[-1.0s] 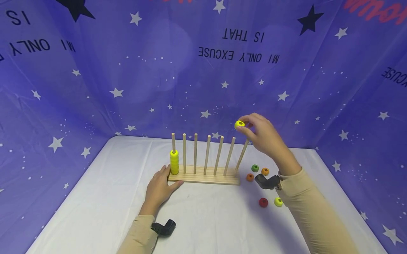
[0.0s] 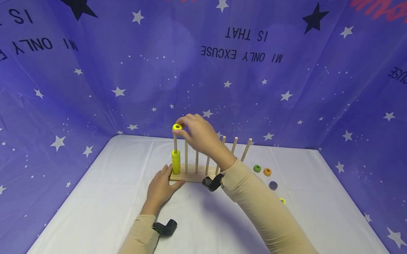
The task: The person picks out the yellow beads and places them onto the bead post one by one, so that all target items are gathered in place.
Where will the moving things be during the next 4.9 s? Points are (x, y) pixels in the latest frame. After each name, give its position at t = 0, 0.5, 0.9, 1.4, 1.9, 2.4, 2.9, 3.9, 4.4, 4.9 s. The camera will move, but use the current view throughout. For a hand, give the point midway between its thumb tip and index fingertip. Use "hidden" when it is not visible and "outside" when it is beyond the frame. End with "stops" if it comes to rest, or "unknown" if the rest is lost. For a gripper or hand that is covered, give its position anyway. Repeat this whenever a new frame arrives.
yellow bead: (177, 128) (175, 131) (174, 134) (176, 149) stops
right hand: (174, 130) (171, 133) (171, 136) (172, 136) (179, 132) (212, 130) (249, 135) (275, 185) (279, 199) (278, 204)

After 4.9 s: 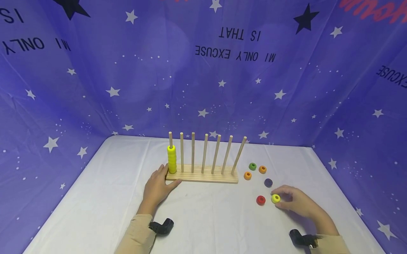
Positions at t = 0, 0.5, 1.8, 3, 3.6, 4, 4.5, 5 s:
yellow bead: (275, 198) (271, 183) (232, 125) (171, 129) (170, 132) (170, 133) (170, 134) (171, 144)
right hand: (273, 201) (269, 184) (230, 127) (167, 131) (166, 135) stops

